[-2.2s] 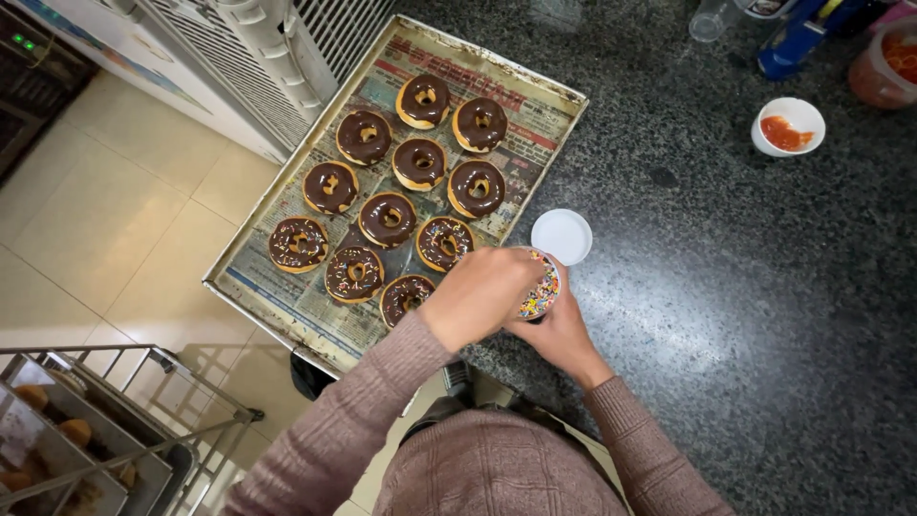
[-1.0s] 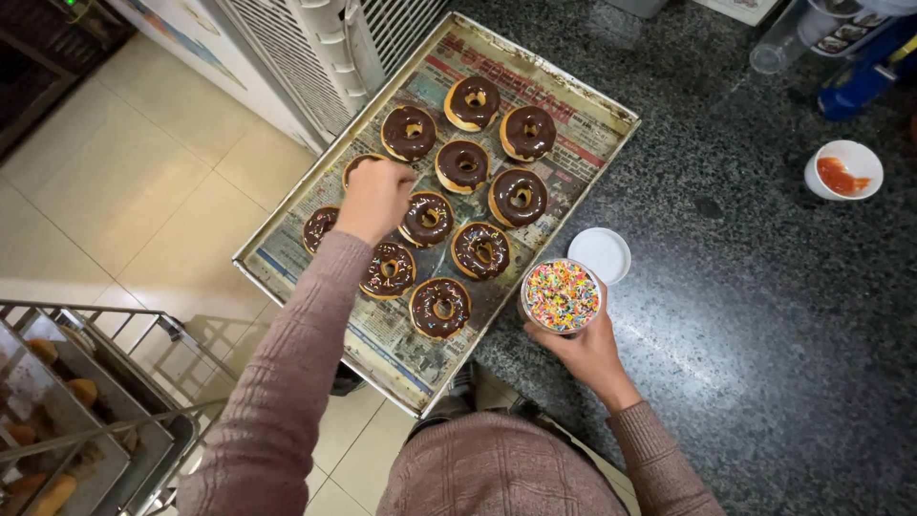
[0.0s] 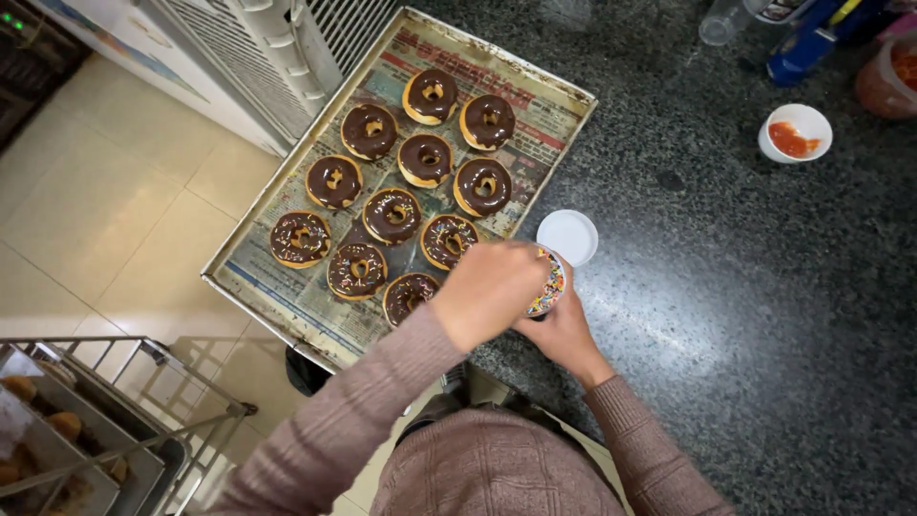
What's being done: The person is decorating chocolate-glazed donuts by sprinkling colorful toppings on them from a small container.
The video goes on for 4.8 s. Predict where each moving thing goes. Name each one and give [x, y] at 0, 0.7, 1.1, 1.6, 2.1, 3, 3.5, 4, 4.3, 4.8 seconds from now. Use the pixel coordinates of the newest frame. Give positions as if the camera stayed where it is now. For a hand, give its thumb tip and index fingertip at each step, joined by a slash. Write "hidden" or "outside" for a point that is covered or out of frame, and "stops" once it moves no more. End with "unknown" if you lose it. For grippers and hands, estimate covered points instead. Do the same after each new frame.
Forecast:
left hand: [535, 284]/[533, 283] [531, 275]/[534, 283] [531, 275]/[543, 273] [396, 211]/[407, 202] [376, 216]/[385, 210] [372, 193]/[378, 189] [543, 291]/[543, 281] [541, 286]/[547, 285] [431, 210]/[439, 198] [331, 150]/[337, 146]

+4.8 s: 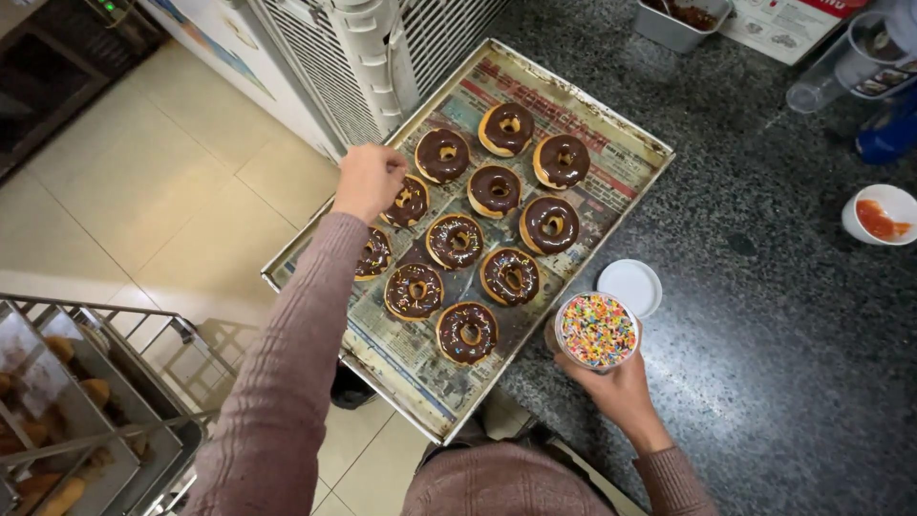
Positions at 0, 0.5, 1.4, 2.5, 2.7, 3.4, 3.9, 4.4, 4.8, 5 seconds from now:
small jar of colorful sprinkles: [596, 331] [600, 331] [605, 339] [595, 327] [596, 328] [597, 329] [590, 328] [607, 335] [598, 332] [615, 333]
left hand: [405, 169]/[411, 165] [383, 169]/[398, 165] [606, 329]/[603, 333] [403, 188]/[410, 183] [387, 192]/[396, 187] [380, 181]/[387, 177] [496, 243]/[511, 233] [603, 330]/[602, 338] [610, 308]/[619, 303] [578, 240]/[586, 232]
right hand: [561, 360]/[609, 307] [559, 358]/[590, 315] [556, 361]/[609, 302] [556, 360]/[606, 308] [557, 359]/[600, 311] [559, 357]/[598, 313] [554, 359]/[602, 305] [559, 359]/[611, 300] [562, 360]/[620, 302] [579, 361]/[637, 306]

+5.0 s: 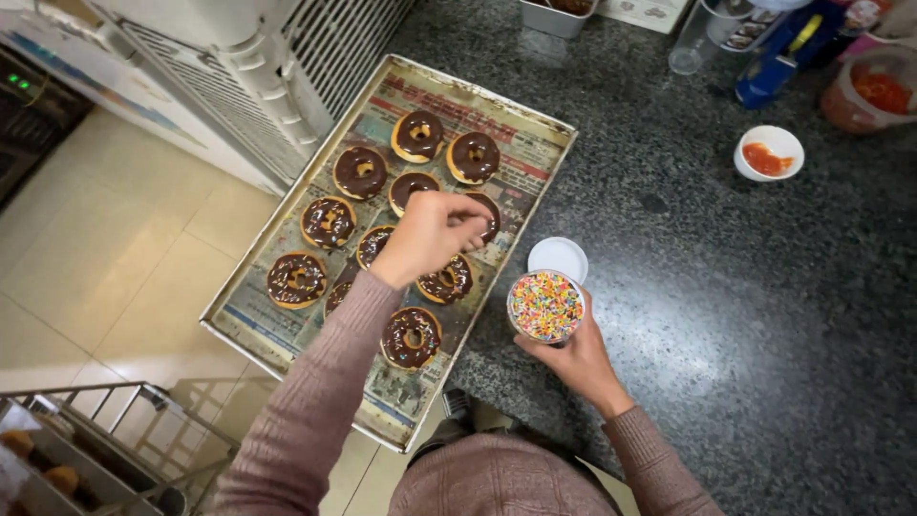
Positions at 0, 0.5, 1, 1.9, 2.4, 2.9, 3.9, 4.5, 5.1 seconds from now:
left hand: [485, 226]/[492, 216] [474, 189]/[481, 185] [475, 190]/[482, 189] [563, 320]/[565, 319] [511, 224]/[519, 219] [458, 216]/[469, 212] [465, 195]/[474, 193] [536, 281]/[544, 279] [548, 300]/[556, 298]

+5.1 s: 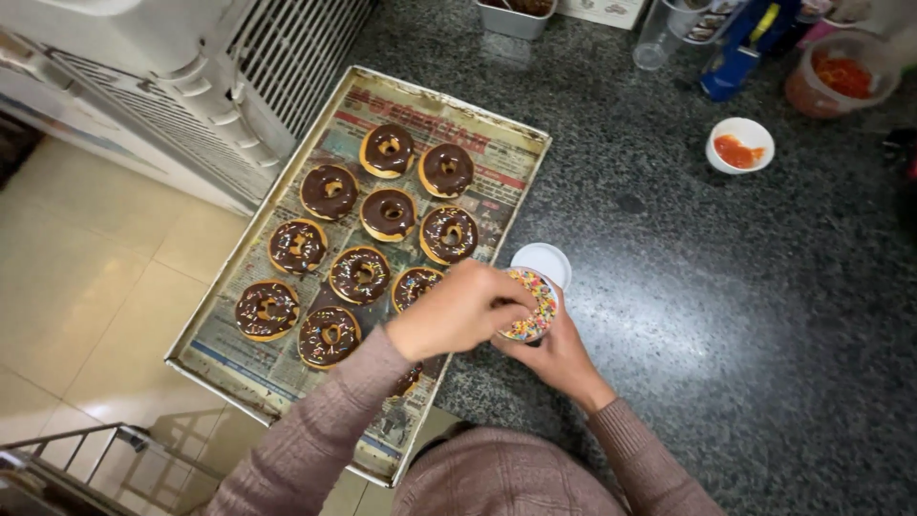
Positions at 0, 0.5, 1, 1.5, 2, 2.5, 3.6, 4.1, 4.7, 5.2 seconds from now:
left hand: [525, 311]/[533, 308] [394, 195]/[403, 188] [367, 189]/[372, 187] [372, 183]/[380, 181] [403, 211]/[413, 201] [531, 308]/[529, 308] [376, 212]/[386, 208] [361, 202]/[370, 195] [380, 190]/[392, 180] [524, 305]/[525, 298]

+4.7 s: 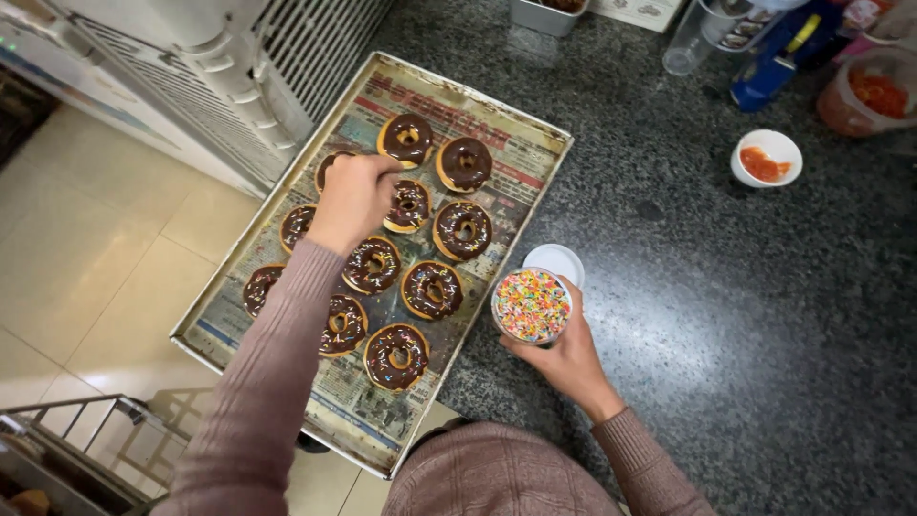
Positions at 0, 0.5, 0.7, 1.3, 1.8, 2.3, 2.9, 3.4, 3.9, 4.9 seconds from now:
left hand: [398, 181]/[411, 171] [537, 308]/[539, 301] [543, 312]/[544, 315] [411, 179]/[418, 168] [342, 144]/[348, 138] [316, 144]/[335, 138] [310, 163]/[324, 160] [475, 260]/[492, 251] [541, 314]/[542, 315] [340, 167]/[346, 161]

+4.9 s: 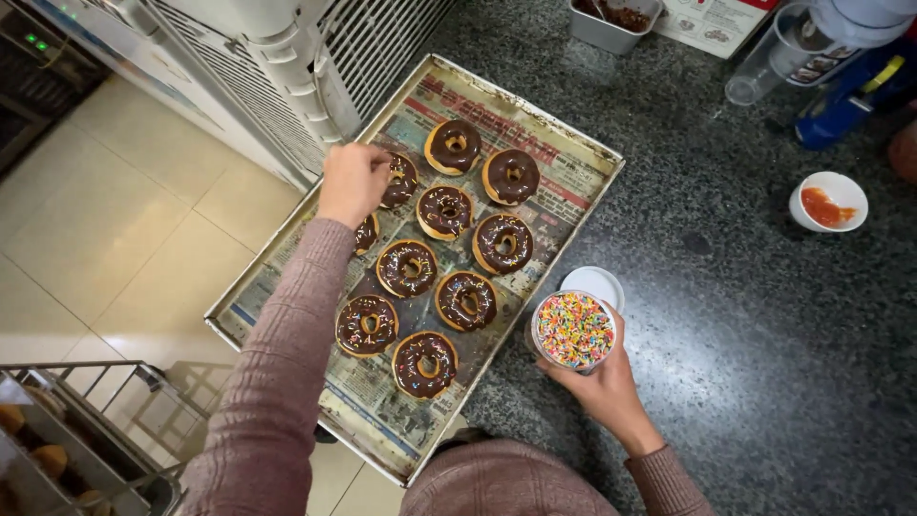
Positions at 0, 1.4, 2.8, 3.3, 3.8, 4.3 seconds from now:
left hand: [387, 165]/[393, 160] [432, 174]/[438, 160] [532, 162]/[541, 158] [514, 135]/[521, 133] [525, 139]/[524, 141] [511, 152]/[521, 151]

